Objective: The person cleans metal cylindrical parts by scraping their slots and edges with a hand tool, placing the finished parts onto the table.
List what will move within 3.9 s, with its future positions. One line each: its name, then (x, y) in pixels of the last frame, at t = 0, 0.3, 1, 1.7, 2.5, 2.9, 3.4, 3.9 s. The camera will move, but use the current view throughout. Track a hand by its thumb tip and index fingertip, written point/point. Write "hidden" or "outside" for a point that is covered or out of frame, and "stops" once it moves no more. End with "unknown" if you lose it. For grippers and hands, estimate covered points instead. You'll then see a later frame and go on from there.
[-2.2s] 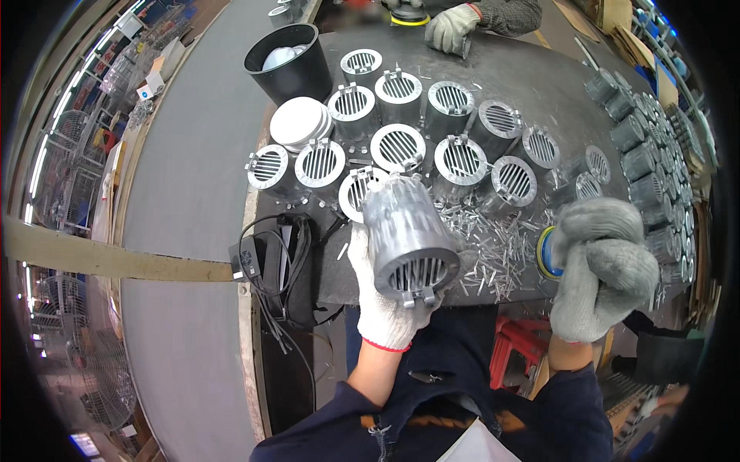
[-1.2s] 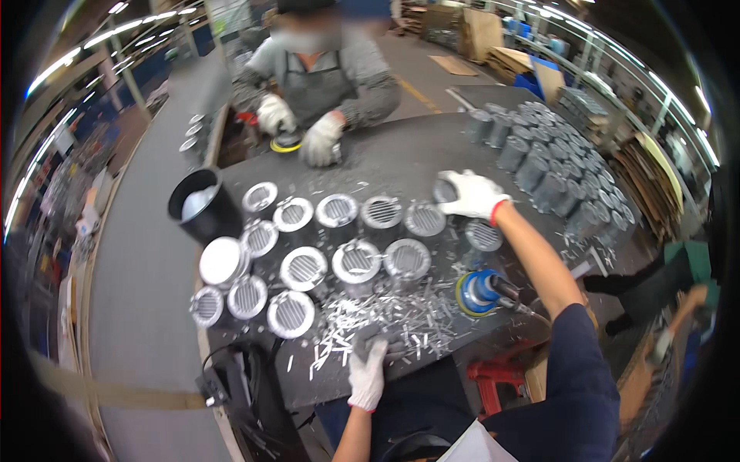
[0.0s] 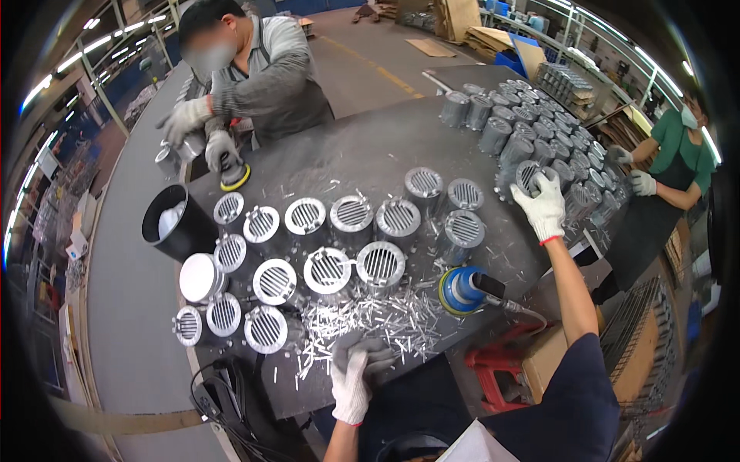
slotted metal cylinder: (524, 182) (445, 224) (336, 325) (333, 330) (332, 337) (309, 323) (319, 329) (313, 331)
scraping tool with yellowish handle: hidden (480, 265) (446, 304) (467, 311) (381, 338) (372, 360) (382, 375) (389, 373)
left hand: (360, 349)/(358, 334) (363, 288)/(427, 276) (294, 328)/(337, 302) (282, 337)/(327, 310) (299, 334)/(307, 308) (258, 335)/(288, 300) (288, 344)/(289, 313) (269, 340)/(297, 311)
right hand: (514, 189)/(532, 185) (443, 260)/(466, 254) (522, 290)/(463, 231) (549, 311)/(473, 256) (372, 373)/(347, 293) (348, 390)/(339, 300) (360, 406)/(346, 309) (368, 402)/(349, 315)

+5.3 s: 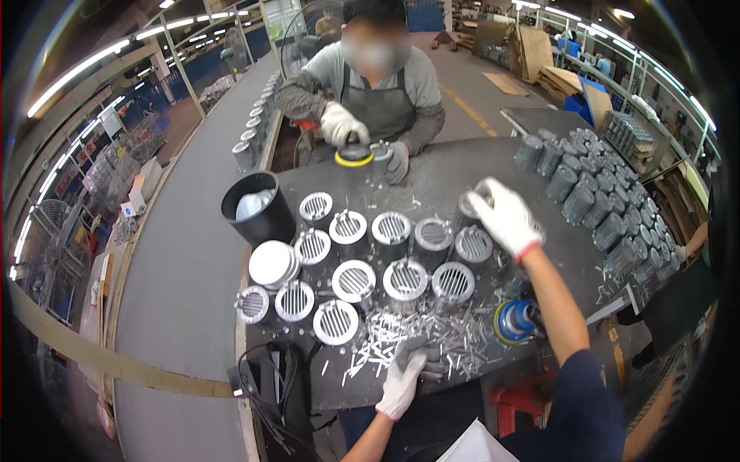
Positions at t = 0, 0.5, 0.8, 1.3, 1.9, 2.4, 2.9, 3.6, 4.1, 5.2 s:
scraping tool with yellowish handle: hidden (402, 329) (359, 320) (287, 291) hidden hidden hidden hidden (465, 240) (401, 363)
left hand: (423, 352)/(420, 336) (413, 324)/(382, 310) (365, 308)/(356, 302) (292, 268)/(302, 275) (523, 283)/(520, 243) (525, 305)/(526, 270) (523, 305)/(524, 269) (536, 295)/(532, 253) (524, 259)/(479, 224) (412, 338)/(412, 337)
right hand: (469, 209)/(477, 199) (435, 307)/(395, 317) (372, 316)/(339, 314) (369, 339)/(348, 316) (423, 413)/(420, 402) (423, 395)/(415, 386) (422, 401)/(401, 402) (416, 440)/(398, 428) (415, 392)/(409, 371) (497, 346)/(507, 343)

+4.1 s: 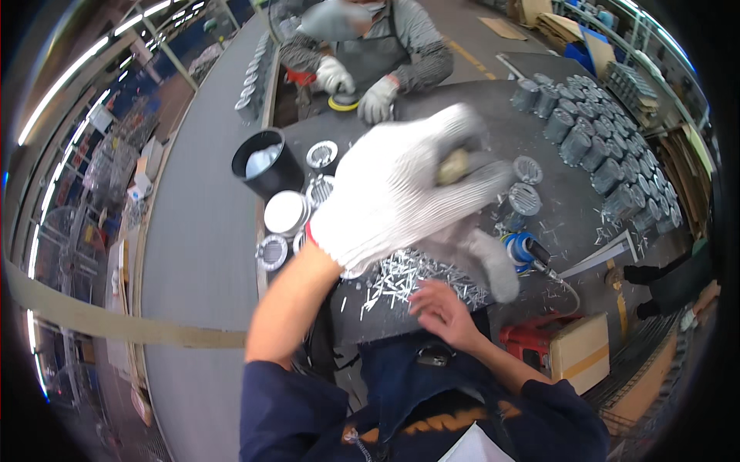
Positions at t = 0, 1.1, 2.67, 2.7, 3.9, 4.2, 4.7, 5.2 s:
scraping tool with yellowish handle: (453, 167) (412, 290) (479, 335) (481, 337) (484, 370) (452, 307) (539, 264) hidden
left hand: (503, 182)/(465, 154) (421, 267)/(420, 266) (491, 327)/(476, 328) (491, 330)/(477, 331) (501, 375)/(487, 369) (450, 291)/(470, 281) (552, 280)/(548, 238) (506, 253)/(507, 234)
right hand: (426, 321)/(420, 300) (499, 276)/(508, 273) (440, 280)/(428, 256) (444, 275)/(430, 257) (566, 280)/(520, 245) (488, 294)/(490, 269) (522, 274)/(541, 240) (622, 188)/(631, 180)

